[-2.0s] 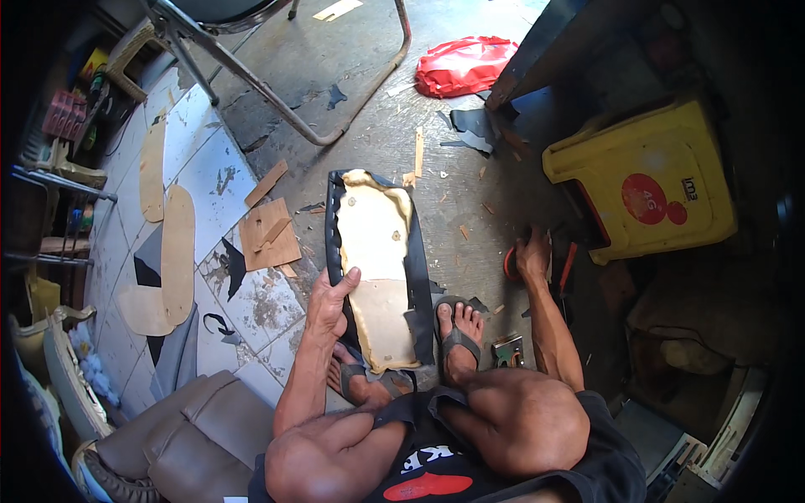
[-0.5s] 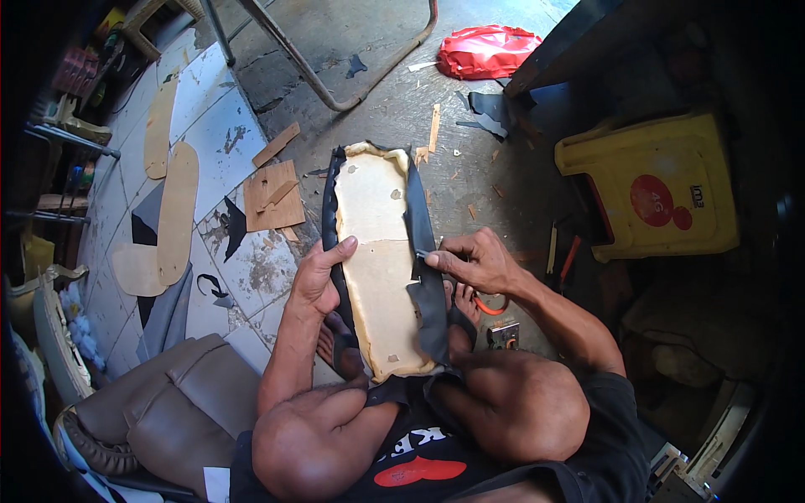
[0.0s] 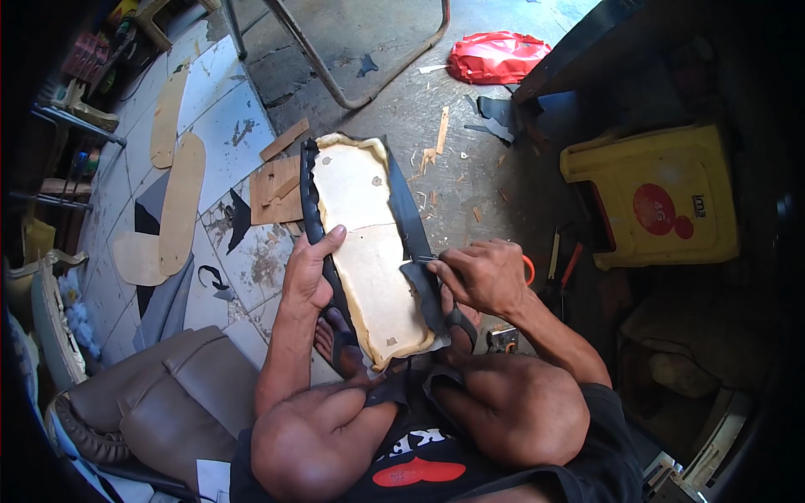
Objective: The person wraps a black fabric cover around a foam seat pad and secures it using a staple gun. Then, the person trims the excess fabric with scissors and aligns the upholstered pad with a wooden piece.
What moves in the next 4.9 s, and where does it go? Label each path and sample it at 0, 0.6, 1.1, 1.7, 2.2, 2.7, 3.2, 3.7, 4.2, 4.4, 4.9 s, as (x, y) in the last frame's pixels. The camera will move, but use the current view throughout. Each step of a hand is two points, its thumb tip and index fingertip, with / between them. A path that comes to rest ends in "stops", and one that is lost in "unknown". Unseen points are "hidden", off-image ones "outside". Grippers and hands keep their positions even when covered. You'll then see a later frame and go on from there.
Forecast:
yellow foam seat pad: (366, 248) (374, 251) (330, 225) (334, 224) (335, 219) (332, 213) (428, 226) (389, 273) (387, 267) (384, 269) (374, 258)
black fabric cover: (413, 241) (419, 241) (353, 186) (352, 179) (353, 175) (340, 165) (395, 195) (425, 282) (420, 281) (418, 281) (413, 263)
curved plywood piece: (351, 189) (359, 185) (273, 192) (274, 192) (272, 189) (262, 199) (363, 264) (382, 321) (384, 318) (383, 322) (378, 317)
curved plywood piece: (381, 289) (386, 291) (352, 237) (350, 235) (352, 229) (342, 214) (436, 219) (392, 243) (388, 238) (384, 238) (368, 220)
orange-handled scissors: (503, 265) (474, 296) (496, 286) (461, 319) (502, 280) (472, 292) (537, 253) (464, 297) (483, 280) (481, 277) (457, 288)
left hand: (344, 229)/(347, 213) (340, 226)/(350, 209) (273, 208)/(280, 196) (269, 207)/(279, 198) (270, 210)/(279, 199) (266, 215)/(279, 201) (350, 252)/(326, 209) (378, 258)/(385, 257) (380, 270)/(377, 254) (376, 273)/(377, 256) (361, 263)/(367, 241)
right hand: (434, 264)/(456, 267) (436, 243)/(449, 267) (429, 283)/(445, 282) (424, 271)/(438, 289) (428, 268)/(450, 274) (462, 244)/(457, 234) (502, 191)/(505, 195) (441, 249)/(447, 257) (428, 269)/(434, 269) (426, 266)/(431, 267) (412, 246)/(424, 262)

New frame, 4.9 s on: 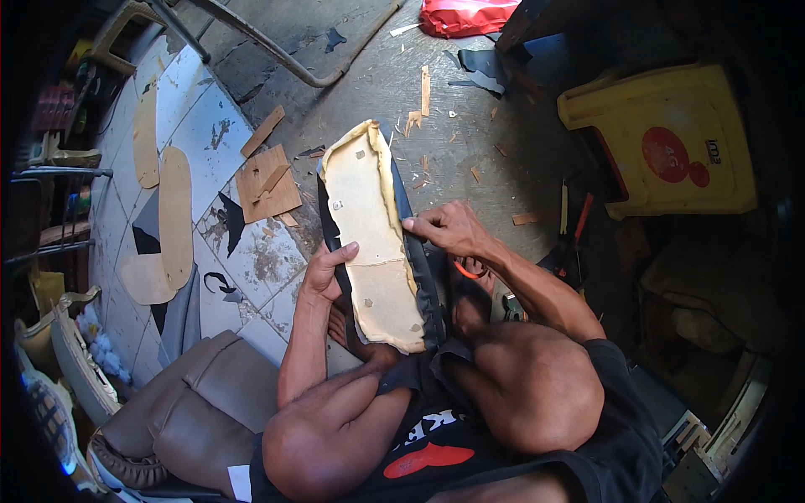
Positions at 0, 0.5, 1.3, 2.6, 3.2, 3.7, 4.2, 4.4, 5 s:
yellow foam seat pad: (372, 239) (369, 228) (363, 221) (347, 218) (339, 216) (342, 225) (337, 215) (331, 218) (330, 217)
black fabric cover: (414, 239) (412, 225) (408, 217) (398, 207) (392, 205) (391, 215) (388, 199) (379, 203) (377, 198)
curved plywood piece: (385, 299) (387, 289) (383, 282) (379, 271) (373, 264) (373, 276) (370, 260) (364, 262) (358, 251)
curved plywood piece: (360, 201) (351, 193) (344, 183) (318, 175) (305, 173) (307, 181) (299, 175) (294, 178) (286, 180)
orange-handled scissors: (463, 259) (493, 221) (502, 219) (509, 231) (509, 237) (504, 233) (527, 231) (509, 231) (525, 225)
left hand: (359, 247)/(364, 222) (357, 239)/(354, 212) (348, 230)/(347, 203) (323, 223)/(323, 196) (309, 216)/(315, 192) (305, 221)/(319, 198) (297, 215)/(310, 192) (293, 218)/(308, 195) (288, 215)/(300, 192)
right hand: (409, 222)/(426, 236) (417, 226)/(432, 224) (419, 233)/(443, 232) (423, 248)/(451, 241) (430, 252)/(454, 248) (425, 251)/(451, 262) (432, 257)/(460, 246) (426, 261)/(448, 256) (438, 250)/(454, 238)

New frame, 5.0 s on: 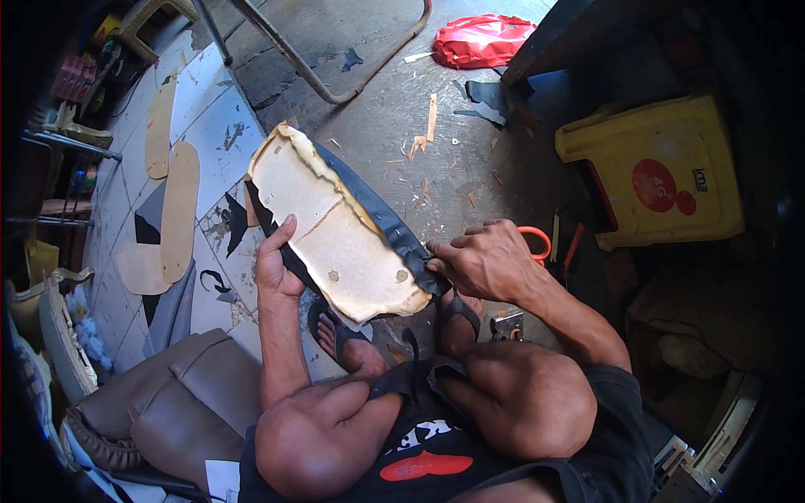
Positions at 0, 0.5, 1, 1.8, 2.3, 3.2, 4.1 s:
yellow foam seat pad: (332, 226) (328, 228) (325, 234) (331, 229) (335, 226) (316, 207) (315, 195)
black fabric cover: (379, 211) (374, 211) (371, 219) (367, 204) (369, 200) (360, 181) (350, 154)
curved plywood piece: (356, 262) (352, 260) (348, 264) (349, 251) (351, 243) (338, 221) (338, 202)
curved plywood piece: (294, 186) (288, 185) (285, 188) (282, 190) (281, 192) (262, 180) (255, 185)
orange-handled scissors: (516, 245) (514, 251) (496, 295) (527, 255) (481, 293) (506, 263) (485, 259)
right hand: (432, 263)/(448, 254) (435, 270)/(436, 256) (434, 272)/(431, 274) (451, 264)/(458, 252) (447, 245)/(435, 252) (426, 235)/(439, 241) (395, 238)/(415, 243)

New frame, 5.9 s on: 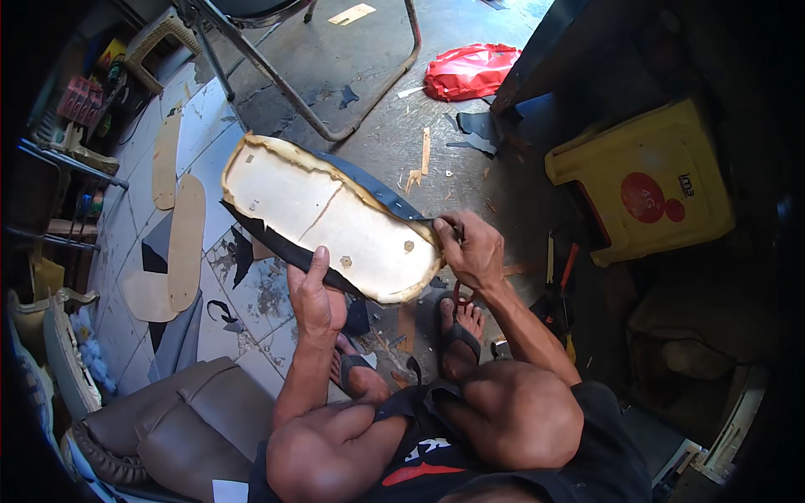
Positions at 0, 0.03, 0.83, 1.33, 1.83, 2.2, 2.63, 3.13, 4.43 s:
yellow foam seat pad: (331, 219) (330, 217) (332, 218) (351, 227) (342, 225) (372, 253) (373, 252) (377, 250) (370, 259)
black fabric cover: (369, 185) (371, 184) (375, 187) (390, 193) (418, 225) (407, 228) (392, 226) (394, 217) (388, 228)
curved plywood piece: (374, 249) (373, 246) (375, 250) (386, 256) (376, 258) (386, 280) (402, 285) (411, 287) (416, 298)
curved plywood piece: (283, 192) (282, 190) (292, 189) (309, 198) (309, 194) (347, 217) (351, 229) (352, 227) (343, 239)
orange-handled scissors: (462, 287) (466, 287) (457, 290) (455, 294) (475, 291) (462, 296) (456, 302) (459, 297) (494, 286)
left hand: (324, 247)/(309, 221) (327, 248)/(311, 221) (333, 249)/(318, 224) (342, 252)/(328, 228) (330, 263)/(320, 236) (343, 258)/(347, 249) (362, 275)/(339, 268) (417, 269)/(421, 247) (418, 280)/(427, 267)
right hand: (435, 224)/(440, 215) (433, 226)/(437, 216) (420, 241)/(430, 223) (444, 223)/(445, 223) (432, 225)/(433, 220) (422, 245)/(422, 244) (429, 257)/(431, 257) (433, 251)/(437, 250) (446, 283)/(445, 274)

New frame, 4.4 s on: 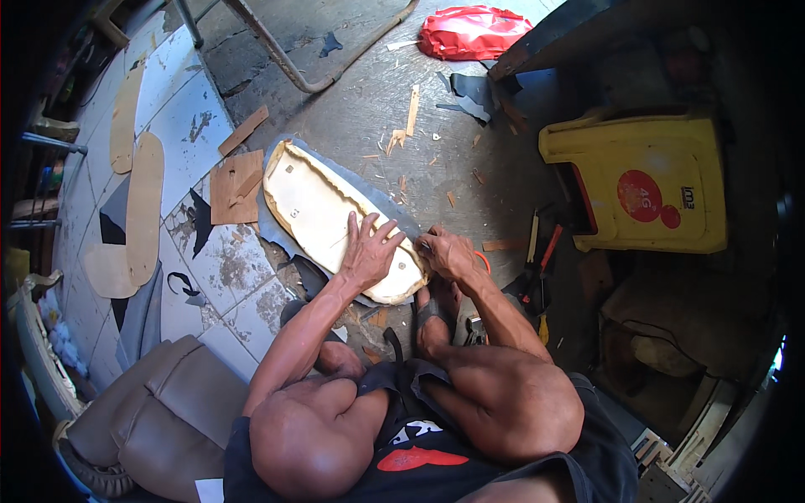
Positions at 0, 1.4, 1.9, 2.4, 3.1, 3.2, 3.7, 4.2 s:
yellow foam seat pad: (340, 224) (340, 223) (343, 224) (341, 227) (327, 241) (323, 241) (341, 216) (309, 243)
black fabric cover: (361, 190) (360, 188) (359, 189) (360, 189) (365, 193) (335, 193) (392, 174) (422, 178)
curved plywood piece: (389, 268) (391, 266) (395, 263) (385, 262) (376, 248) (372, 243) (339, 248) (349, 268)
curved plywood piece: (311, 201) (309, 202) (309, 207) (305, 211) (278, 261) (272, 271) hidden hidden
orange-handled scissors: (472, 260) (466, 257) (474, 270) (461, 304) (473, 274) (486, 278) (418, 269) (446, 251)
left hand: (392, 248)/(402, 235) (392, 250)/(404, 236) (393, 246)/(404, 227) (418, 252)/(409, 234) (387, 209)/(369, 205) (371, 200)/(351, 198) (328, 198)/(309, 195) (340, 235)/(313, 220)
right hand: (421, 253)/(420, 243) (434, 263)/(425, 255) (456, 237)/(458, 234) (438, 266)/(442, 269) (462, 222)/(465, 225) (472, 218)/(476, 223) (419, 185)/(406, 204) (454, 178)/(450, 182)

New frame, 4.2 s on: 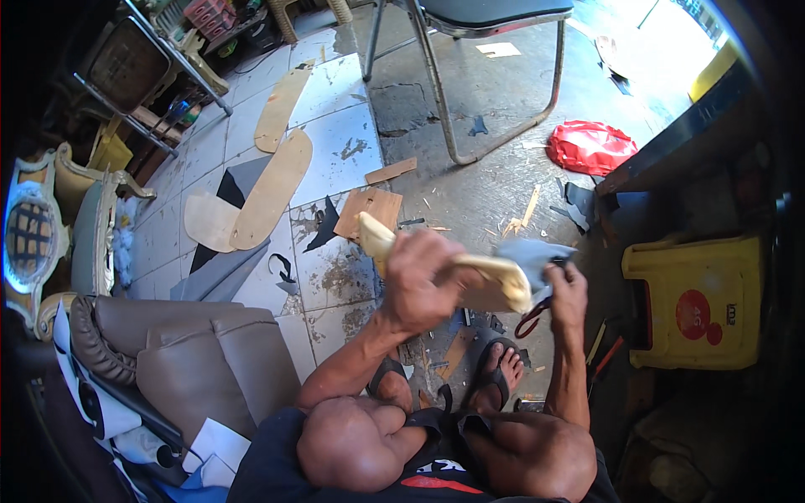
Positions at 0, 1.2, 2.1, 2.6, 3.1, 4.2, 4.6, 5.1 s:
yellow foam seat pad: (453, 268) (399, 250) (408, 255) (416, 266) (454, 273) stops
black fabric cover: (528, 260) (459, 219) (613, 246) stops
curved plywood piece: (484, 289) (426, 261) (434, 262) (433, 279) (469, 300) (481, 321) (467, 320) (493, 356)
curved plywood piece: hidden (357, 233) (367, 242) (386, 234) (439, 235) (413, 229) (426, 239) (393, 231)
orange-handled scissors: (536, 314) hidden (569, 350) stops
left hand: (476, 271)/(459, 255) (404, 264)/(383, 240) (396, 283)/(376, 265) (380, 252)/(380, 253) (417, 259)/(415, 245) (379, 233)/(397, 215) (408, 252)/(416, 235) (374, 235)/(382, 223)
right hand: (552, 267)/(547, 270) (467, 260)/(465, 235) (442, 279)/(446, 247) (468, 277)/(476, 266) (486, 236)/(487, 231) (488, 247)/(493, 238) (490, 256)/(490, 260) (533, 305)/(538, 300)

